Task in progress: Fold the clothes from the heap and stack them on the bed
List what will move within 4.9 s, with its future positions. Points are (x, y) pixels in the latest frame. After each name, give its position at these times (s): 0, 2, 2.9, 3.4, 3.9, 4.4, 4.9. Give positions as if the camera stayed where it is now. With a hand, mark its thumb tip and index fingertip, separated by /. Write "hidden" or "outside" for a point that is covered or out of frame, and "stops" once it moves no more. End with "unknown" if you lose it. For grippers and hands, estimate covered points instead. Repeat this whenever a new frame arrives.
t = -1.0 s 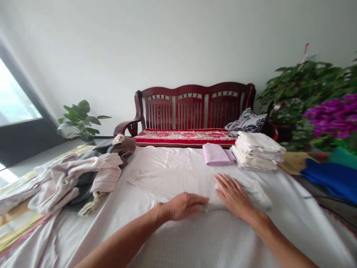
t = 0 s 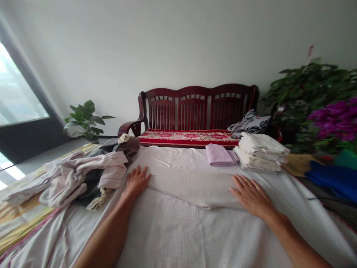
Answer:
white ribbed pants: (199, 188) (199, 185) (202, 183) (198, 181) (197, 182) (202, 183) (206, 184)
left hand: (150, 174)/(146, 167) (136, 164)/(137, 163) (141, 178)/(149, 178) (177, 178)/(180, 174) (185, 182)/(187, 175) (196, 180)/(197, 172) (201, 179)/(203, 173)
right hand: (234, 190)/(232, 181) (257, 184)/(249, 183) (270, 200)/(257, 197) (258, 199)/(259, 203) (259, 194)/(252, 197) (233, 177)/(233, 178) (226, 176)/(224, 169)

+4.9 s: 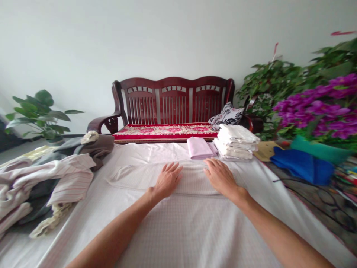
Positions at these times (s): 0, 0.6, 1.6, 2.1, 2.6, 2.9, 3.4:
white ribbed pants: (186, 179) (182, 179) (176, 179) (178, 179) (187, 171) (191, 174) (196, 173)
left hand: (181, 175)/(183, 168) (163, 184)/(166, 170) (117, 174)/(110, 174) (134, 154)/(130, 152) (191, 186)/(193, 171) (174, 182)/(179, 168) (168, 190)/(178, 177)
right hand: (205, 168)/(204, 162) (217, 182)/(215, 169) (212, 181)/(210, 171) (199, 181)/(194, 177) (196, 174)/(193, 172) (203, 170)/(200, 165) (218, 164)/(214, 159)

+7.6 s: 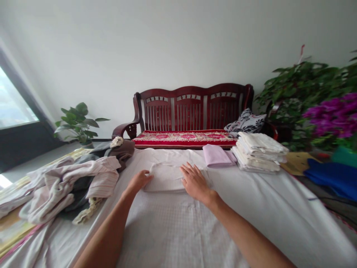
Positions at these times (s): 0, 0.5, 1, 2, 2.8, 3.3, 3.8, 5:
white ribbed pants: (173, 177) (169, 175) (179, 177) (187, 170) (186, 169) (189, 175) (193, 173) (193, 174)
right hand: (182, 177)/(178, 167) (171, 180)/(171, 170) (187, 160)/(179, 165) (198, 175)/(192, 162) (190, 172)/(190, 163) (196, 173)/(193, 166) (198, 173)/(199, 170) (202, 171)/(205, 169)

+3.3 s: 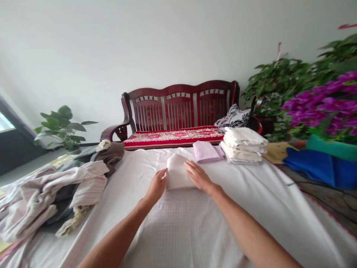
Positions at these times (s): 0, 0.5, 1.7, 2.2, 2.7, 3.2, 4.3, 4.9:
white ribbed pants: (180, 173) (183, 171) (182, 171) (194, 150) (204, 146) (204, 147) (204, 147) (207, 147)
left hand: (166, 177)/(169, 170) (178, 170)/(176, 162) (176, 170)/(174, 164) (174, 165)/(169, 161) (175, 174)/(172, 167) (174, 175)/(172, 168) (175, 178)/(178, 173) (173, 178)/(178, 174)
right hand: (186, 170)/(184, 163) (188, 170)/(189, 167) (192, 168)/(194, 165) (204, 144)/(206, 140) (212, 142)/(211, 141) (214, 143)/(214, 139) (204, 149)/(204, 145) (189, 169)/(186, 163)

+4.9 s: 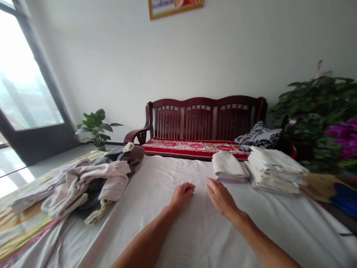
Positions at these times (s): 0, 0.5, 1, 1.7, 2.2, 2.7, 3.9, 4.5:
pink striped pants: (91, 173) (91, 173) (91, 173) (172, 191) (171, 192) (176, 190) (210, 204) (211, 208)
left hand: (190, 192)/(195, 188) (116, 173)/(118, 165) (77, 183)/(73, 185) (166, 200)/(172, 193) (164, 198)/(165, 193) (191, 217)/(198, 198) (176, 205)/(185, 198) (150, 181)/(150, 169)
right hand: (209, 186)/(204, 178) (209, 197)/(204, 190) (208, 196)/(204, 190) (223, 187)/(217, 183) (209, 194)/(205, 186) (214, 190)/(209, 190) (252, 190)/(242, 192) (246, 188)/(239, 190)

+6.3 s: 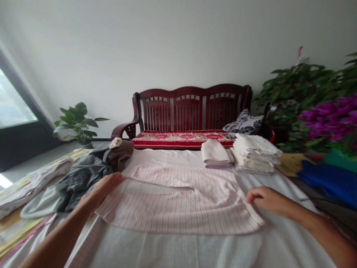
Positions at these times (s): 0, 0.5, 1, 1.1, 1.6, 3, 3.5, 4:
right hand: (254, 202)/(247, 204) (229, 174)/(233, 178) (232, 174)/(234, 175) (233, 173)/(235, 175) (235, 174)/(239, 175) (213, 186)/(212, 176) (218, 183)/(221, 174) (219, 181)/(222, 173)

